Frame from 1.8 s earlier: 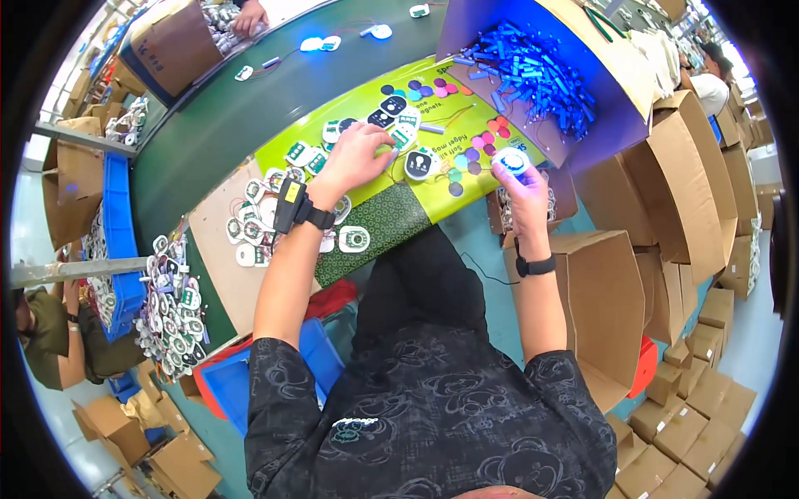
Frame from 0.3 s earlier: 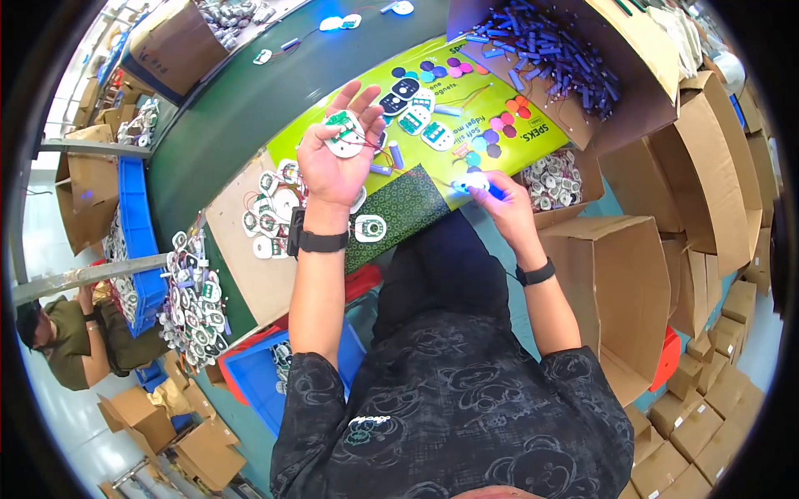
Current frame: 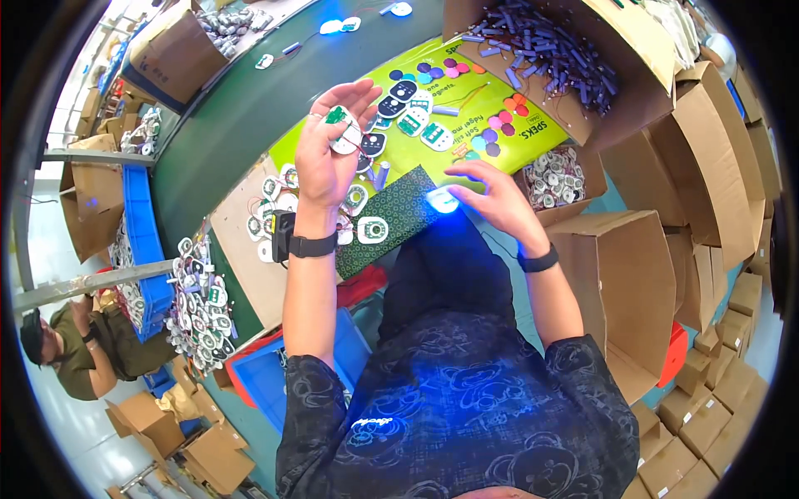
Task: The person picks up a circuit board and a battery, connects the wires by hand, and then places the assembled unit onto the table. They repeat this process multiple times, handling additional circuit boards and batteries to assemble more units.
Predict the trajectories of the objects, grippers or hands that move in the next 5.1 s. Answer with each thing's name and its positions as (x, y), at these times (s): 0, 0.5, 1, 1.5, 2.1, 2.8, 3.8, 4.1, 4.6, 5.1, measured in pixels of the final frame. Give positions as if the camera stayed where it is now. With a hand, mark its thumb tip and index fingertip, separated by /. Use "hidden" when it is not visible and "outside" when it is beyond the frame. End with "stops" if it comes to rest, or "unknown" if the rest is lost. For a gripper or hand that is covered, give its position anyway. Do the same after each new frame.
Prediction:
white LED disc with red wire: (442, 200) (391, 214) (354, 165) (409, 196) (422, 210) (440, 230) hidden hidden hidden hidden
white and green circuit board: (342, 130) (338, 133) (336, 130) (354, 135) (356, 157) (336, 153) (319, 188) (298, 207) (285, 238) (246, 279)
purple cylindrical battery: (381, 176) (379, 180) hidden hidden hidden (381, 187) (366, 224) (338, 223) (324, 259) (280, 287)
left hand: (342, 119)/(350, 85) (339, 128)/(345, 101) (340, 125)/(351, 96) (328, 108)/(361, 114) (329, 132)/(358, 138) (301, 129)/(336, 132) (288, 169)/(318, 165) (272, 197)/(298, 172) (256, 230)/(278, 208) (224, 279)/(233, 257)
right hand: (453, 192)/(451, 174) (360, 153)/(359, 142) (362, 137)/(364, 144) (368, 136)/(370, 143) (378, 130)/(363, 142) (447, 134)/(430, 151) (584, 186)/(597, 181) (517, 219)/(513, 220) (422, 195)/(404, 193) (444, 165)/(437, 160)

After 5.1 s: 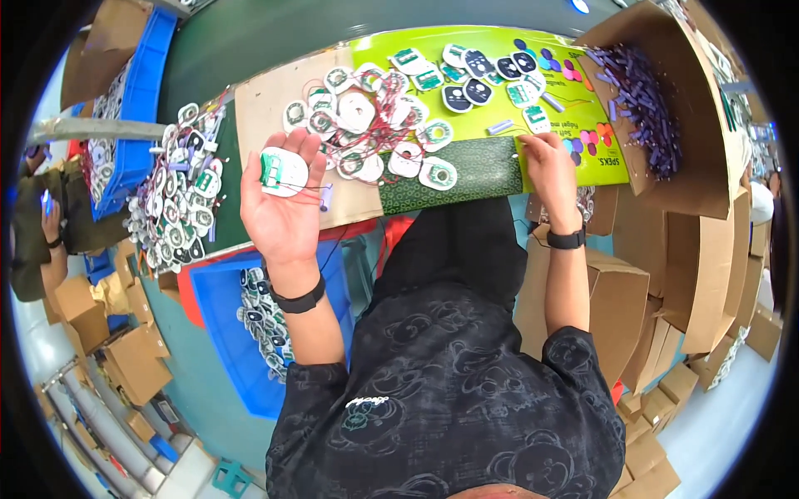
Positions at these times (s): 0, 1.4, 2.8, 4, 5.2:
white and green circuit board: (282, 171) (262, 181) (406, 218) hidden (433, 189)
purple cylindrical battery: (326, 197) (314, 188) (410, 271) (415, 214) hidden
white LED disc with red wire: (338, 79) (339, 72) (543, 162) (537, 177) (537, 177)
left hand: (249, 161)/(277, 135) (235, 180)/(251, 162) (428, 207)/(432, 203) (438, 146)/(429, 136) (466, 171)/(468, 168)
right hand: (529, 147)/(524, 139) (341, 70)/(347, 52) (544, 158)/(553, 142) (478, 153)/(480, 149) (486, 183)/(488, 173)

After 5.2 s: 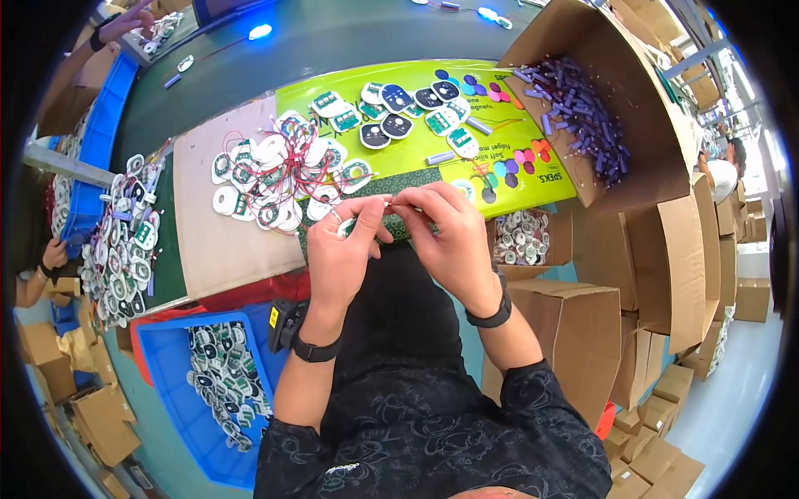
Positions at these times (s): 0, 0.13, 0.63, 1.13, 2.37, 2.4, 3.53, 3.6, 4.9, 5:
white and green circuit board: (348, 227) (348, 228) (353, 233) (359, 222) (363, 215) (364, 214) hidden hidden (346, 26) (346, 26)
purple cylindrical battery: hidden hidden (367, 267) (383, 259) (374, 256) (374, 255) (397, 18) outside (405, 13) (405, 13)
white LED disc with red wire: (462, 191) (462, 191) (462, 191) (462, 191) hidden hidden (330, 75) (347, 51) (439, 23) (439, 23)
left hand: (382, 202)/(386, 201) (380, 202)/(387, 200) (371, 195)/(388, 199) (313, 197)/(359, 178) (353, 191)/(374, 180) (352, 191)/(373, 179) outside outside (483, 106)/(491, 95) (480, 95)/(493, 87)
right hand: (404, 212)/(404, 200) (404, 212)/(405, 200) (401, 205)/(400, 201) (378, 219)/(377, 210) (377, 208)/(379, 200) (375, 207)/(376, 199) (508, 151)/(508, 149) (511, 149)/(511, 146) (530, 166)/(533, 155) (529, 165)/(531, 154)

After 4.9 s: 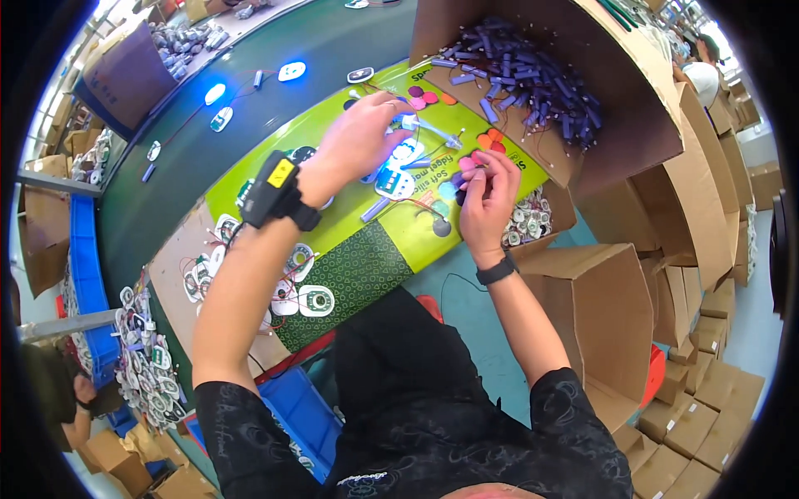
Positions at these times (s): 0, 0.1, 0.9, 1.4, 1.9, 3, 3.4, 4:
white and green circuit board: (360, 75) (360, 75) (348, 59) (290, 42) (223, 124) (142, 184) (195, 163) (218, 167)
small pump motor with tube: (404, 120) (404, 120) (383, 111) (343, 119) (277, 188) (238, 224) (267, 223) (267, 247)
white LED disc with red wire: (406, 152) (406, 152) (406, 152) (406, 152) hidden hidden hidden (348, 270)
left hand: (400, 127)/(405, 108) (393, 114)/(406, 97) (361, 62)/(356, 68) (288, 42)/(310, 16) (204, 137)/(236, 82) (133, 216)/(129, 171) (170, 190)/(213, 112) (195, 186)/(220, 124)
right hand: (479, 172)/(478, 157) (478, 171)/(475, 157) (463, 179)/(459, 166) (466, 173)/(459, 166) (300, 197)/(310, 175) (264, 208)/(276, 179) (280, 234)/(293, 191) (300, 255)/(299, 247)

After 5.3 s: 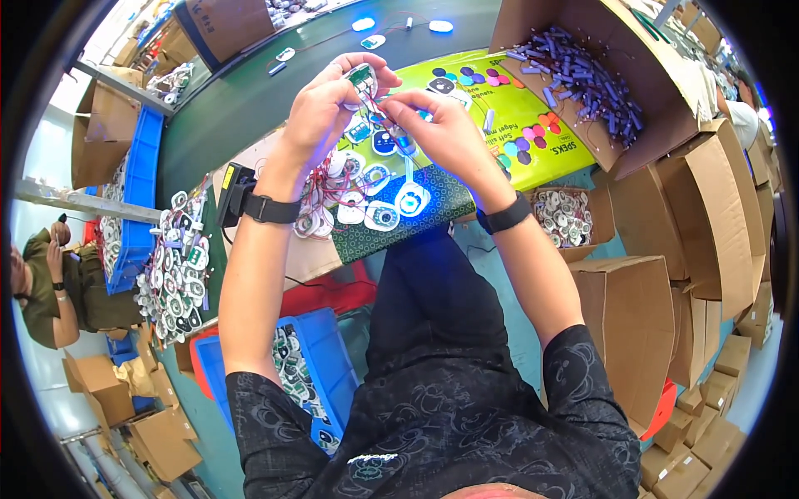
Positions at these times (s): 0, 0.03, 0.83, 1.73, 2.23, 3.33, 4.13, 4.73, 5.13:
white and green circuit board: (360, 85) (360, 85) (378, 102) (388, 106) (394, 110) (377, 106) (379, 101) (378, 104) (372, 102)
white LED disc with red wire: (412, 198) (412, 198) (397, 177) (426, 198) (433, 202) hidden hidden (633, 267) (633, 217)
left hand: (355, 97)/(383, 64) (355, 98)/(382, 64) (370, 92)/(389, 74) (360, 86)/(391, 93) (369, 92)/(398, 99) (342, 92)/(381, 85) (345, 82)/(387, 85) (345, 85)/(385, 89) (344, 79)/(390, 82)
right hand: (390, 115)/(385, 105) (389, 115)/(385, 106) (400, 99)/(401, 99) (405, 82)/(400, 101) (400, 88)/(397, 104) (430, 66)/(422, 73) (399, 190)/(382, 169) (606, 243)/(602, 220) (630, 216)/(641, 209)

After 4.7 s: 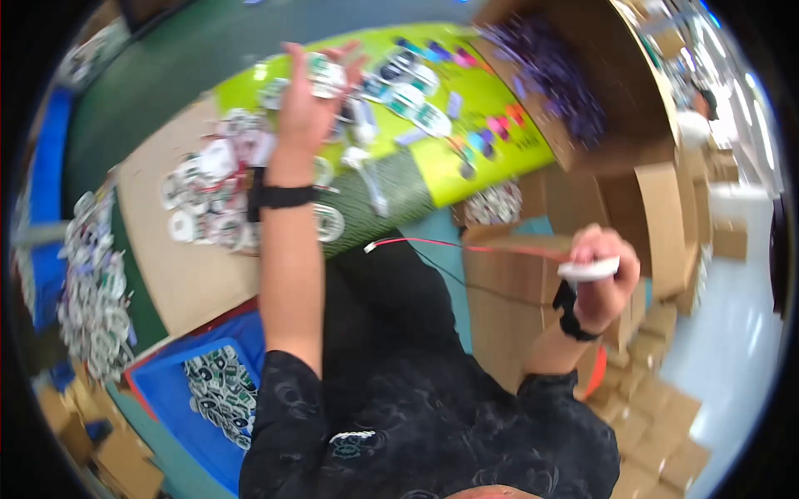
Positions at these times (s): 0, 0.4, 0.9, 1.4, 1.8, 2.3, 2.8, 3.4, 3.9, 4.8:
white and green circuit board: (325, 75) (319, 72) (313, 76) (317, 81) (325, 80) (360, 71) (368, 102) (377, 135) hidden hidden
white LED disc with red wire: (588, 268) (573, 203) hidden hidden hidden hidden hidden hidden hidden hidden
left hand: (285, 48)/(337, 57) (288, 40)/(346, 48) (280, 45)/(329, 58) (284, 48)/(333, 63) (298, 43)/(346, 62) (340, 28)/(381, 55) (363, 78)/(414, 85) (341, 112)/(366, 102) (344, 104)/(374, 108) (333, 95)/(373, 100)
right hand: (592, 272)/(594, 252) (576, 209)/(586, 201) (502, 230)/(498, 223) (440, 132)/(441, 115) (446, 140)/(431, 121) (437, 147)/(431, 126) (440, 126)/(428, 113) (279, 96)/(254, 100) (293, 76)/(292, 76) (193, 293)/(182, 300)

